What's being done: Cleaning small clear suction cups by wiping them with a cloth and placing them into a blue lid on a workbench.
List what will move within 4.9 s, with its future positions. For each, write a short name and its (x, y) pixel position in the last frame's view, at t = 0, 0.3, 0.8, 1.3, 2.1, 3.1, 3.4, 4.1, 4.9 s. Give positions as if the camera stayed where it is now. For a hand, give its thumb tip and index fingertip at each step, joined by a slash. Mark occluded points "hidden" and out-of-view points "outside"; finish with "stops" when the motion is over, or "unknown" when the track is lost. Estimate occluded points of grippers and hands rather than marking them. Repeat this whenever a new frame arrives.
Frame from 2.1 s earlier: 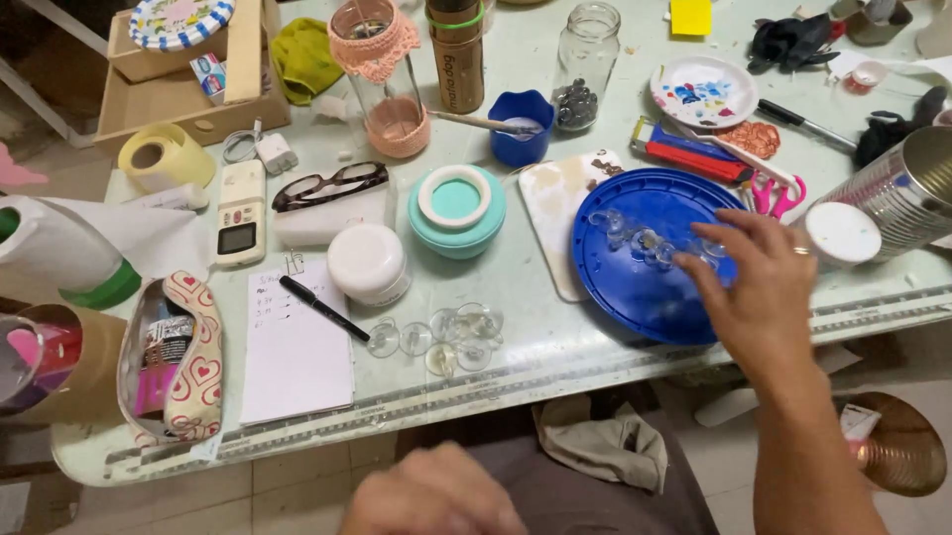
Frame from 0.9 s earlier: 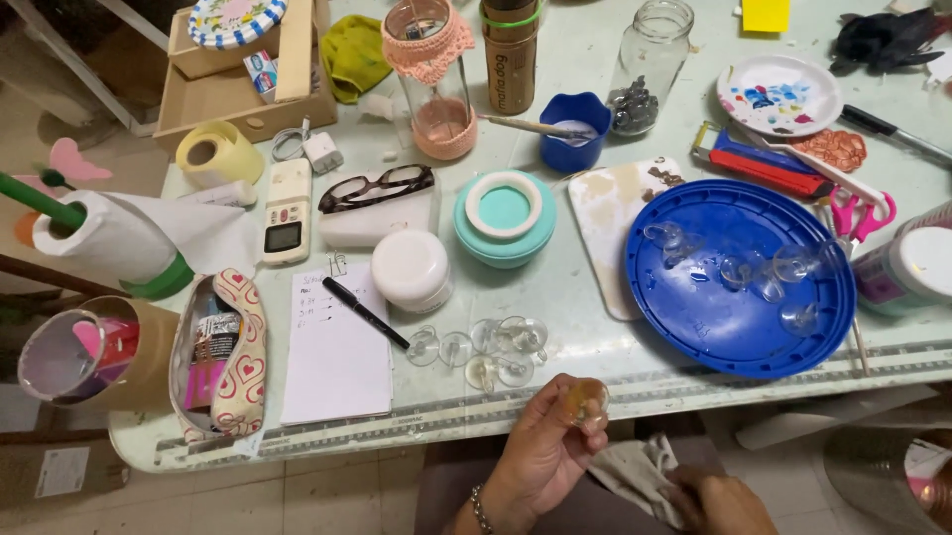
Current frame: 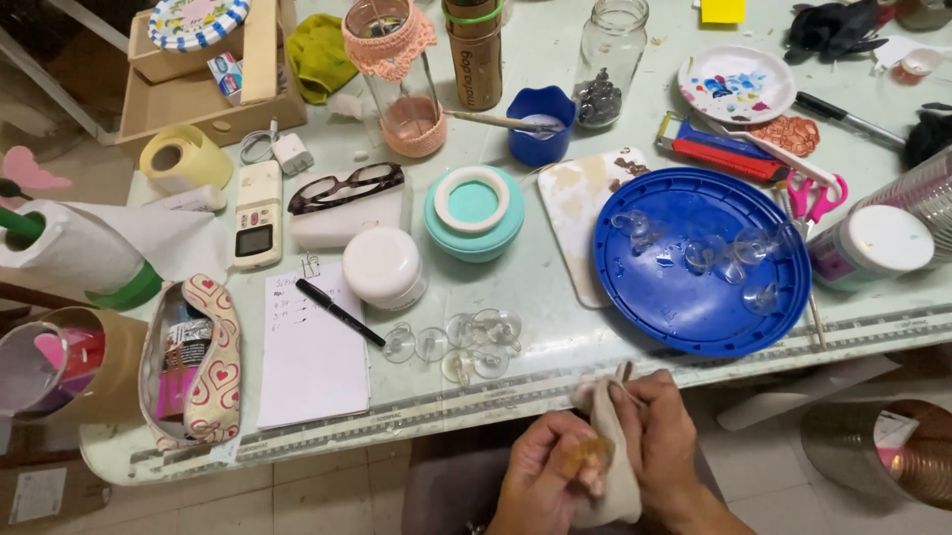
beige cloth: (613, 453) (630, 422) (631, 454) (622, 466) (621, 471) (605, 451) (615, 428) (640, 446) (662, 399)
yellowish suction cup: (583, 455) (569, 428) (594, 450) (605, 448) (606, 451) (598, 423) (598, 420) (533, 350) (510, 323)
clear suction cup: (641, 236) (641, 236) (641, 236) (641, 236) (641, 236) (641, 236) (641, 236) (641, 236) (648, 309)
left hand: (573, 434)/(591, 444) (555, 417)/(565, 411) (616, 465)/(563, 410) (623, 465)/(592, 430) (623, 470)/(600, 439) (602, 436)/(585, 454) (603, 439)/(590, 453) (534, 360)/(525, 361) (667, 257)/(649, 242)
right hand: (618, 396)/(629, 394) (661, 443)/(656, 435) (653, 449)/(656, 418) (630, 435)/(625, 442) (615, 418)/(618, 434) (612, 433)/(602, 410) (621, 426)/(611, 418) (690, 443)/(660, 440) unknown

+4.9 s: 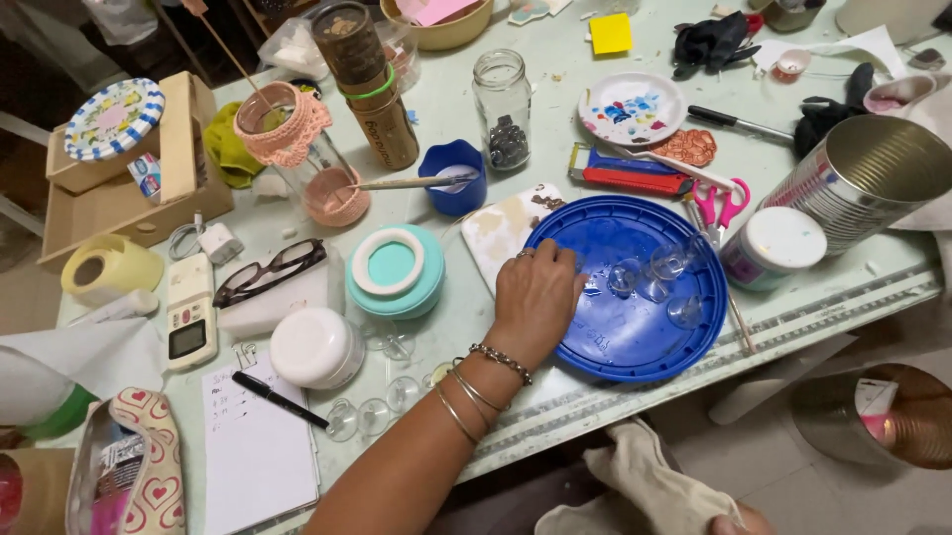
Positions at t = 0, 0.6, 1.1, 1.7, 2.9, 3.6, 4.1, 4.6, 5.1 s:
beige cloth: (605, 421) (614, 385) (617, 377) (589, 402) (569, 412) (575, 436) (591, 444) (590, 430) (584, 454)
clear suction cup: (564, 347) (574, 405) (579, 430) hidden (572, 437) (581, 459) (579, 453) (564, 452) (569, 447)
left hand: (586, 280)/(566, 269) (575, 399)/(584, 401) (566, 421)/(581, 419) (578, 443)/(579, 439) (582, 455)/(568, 424) (595, 480)/(592, 464) (587, 473)/(587, 453) (566, 460)/(565, 446) (569, 456)/(564, 443)

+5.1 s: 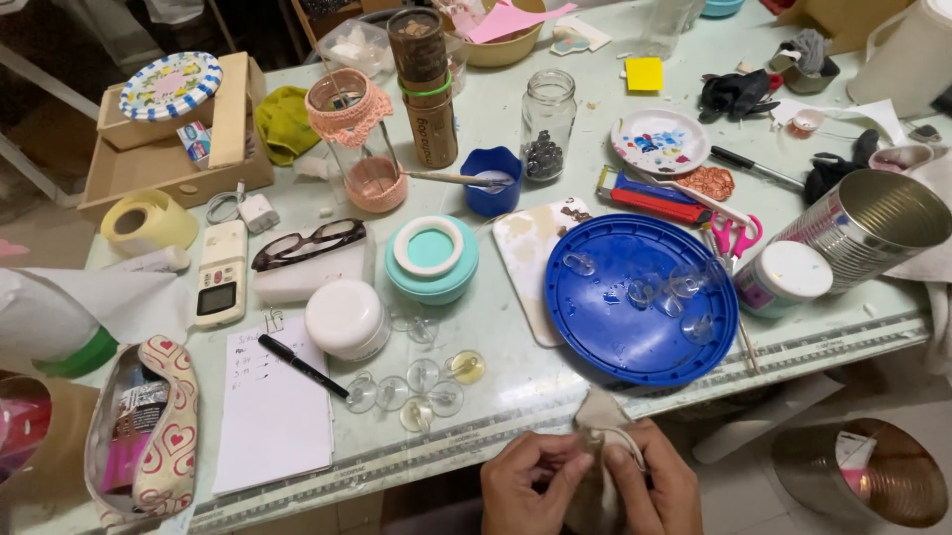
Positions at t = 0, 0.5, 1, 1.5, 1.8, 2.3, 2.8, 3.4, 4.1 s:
beige cloth: (601, 453) (601, 469) (587, 432) (604, 513) (585, 464) (598, 477) (596, 491) (591, 465) (587, 473)
clear suction cup: (591, 443) (598, 438) hidden hidden hidden hidden hidden hidden (525, 448)
left hand: (588, 453)/(583, 441) (596, 456)/(592, 436) (594, 460)/(590, 457) (579, 478)/(584, 452) (571, 453)/(566, 449) (574, 461)/(580, 475) (582, 469)/(586, 487) (586, 470)/(583, 489) (512, 451)/(528, 441)
right hand: (612, 447)/(599, 455) (616, 440)/(598, 451) (602, 455)/(586, 448) (606, 440)/(583, 456) (592, 463)/(584, 459) (602, 480)/(602, 484) (622, 454)/(615, 483) (609, 462)/(589, 453) (609, 433)/(586, 426)

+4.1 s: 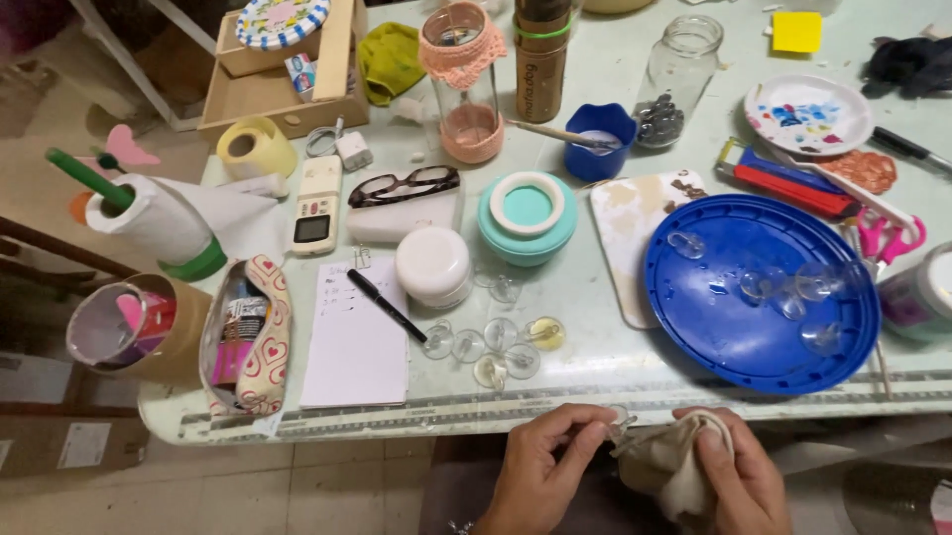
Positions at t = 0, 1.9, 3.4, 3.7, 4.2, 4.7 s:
beige cloth: (672, 464) hidden (559, 486) (562, 485) (589, 477) (576, 478)
clear suction cup: (620, 427) (538, 352) stops
clear suction cup: (686, 244) (699, 233) (643, 480) (630, 469) (641, 453) (627, 473)
right hand: (706, 428)/(677, 416) (702, 228)/(704, 229) (652, 478)/(654, 484) (664, 496)/(651, 478) (639, 484)/(650, 481) (658, 463)/(637, 449)

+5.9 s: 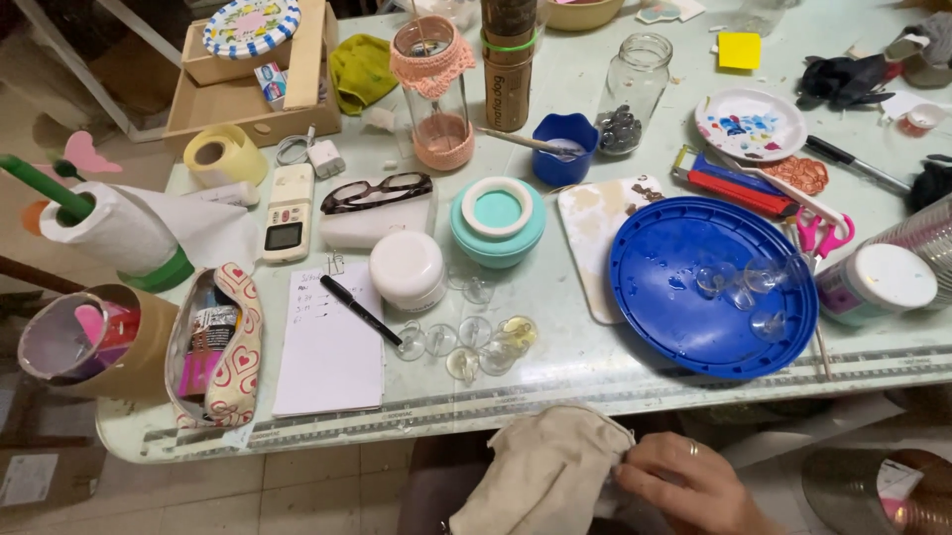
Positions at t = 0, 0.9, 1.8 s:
clear suction cup: (619, 458) (615, 481) (628, 466)
left hand: (606, 445)/(606, 444) (549, 451)/(560, 464) (605, 456)/(591, 461)

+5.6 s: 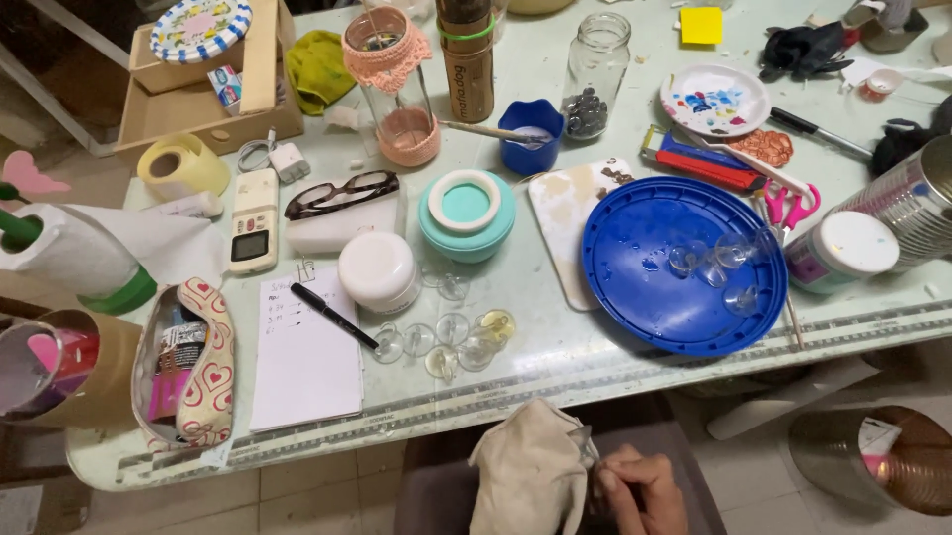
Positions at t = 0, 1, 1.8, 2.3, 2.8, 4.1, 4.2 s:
beige cloth: (531, 470) (542, 471) (517, 466) (535, 474) (512, 476) (548, 460) (545, 462)
clear suction cup: (589, 453) (605, 463) (605, 452) (591, 454) (623, 460) (610, 467) (616, 451)
left hand: outside (547, 452)/(537, 445) (567, 477)/(553, 474) (568, 477)/(588, 456) (563, 429)/(574, 411) (555, 417)/(556, 397) (552, 408)/(575, 418)
right hand: (607, 474)/(613, 479) (644, 412)/(627, 421) (625, 436)/(652, 464) (589, 463)/(627, 502) (629, 472)/(634, 506) (617, 484)/(624, 503) (628, 461)/(665, 516)

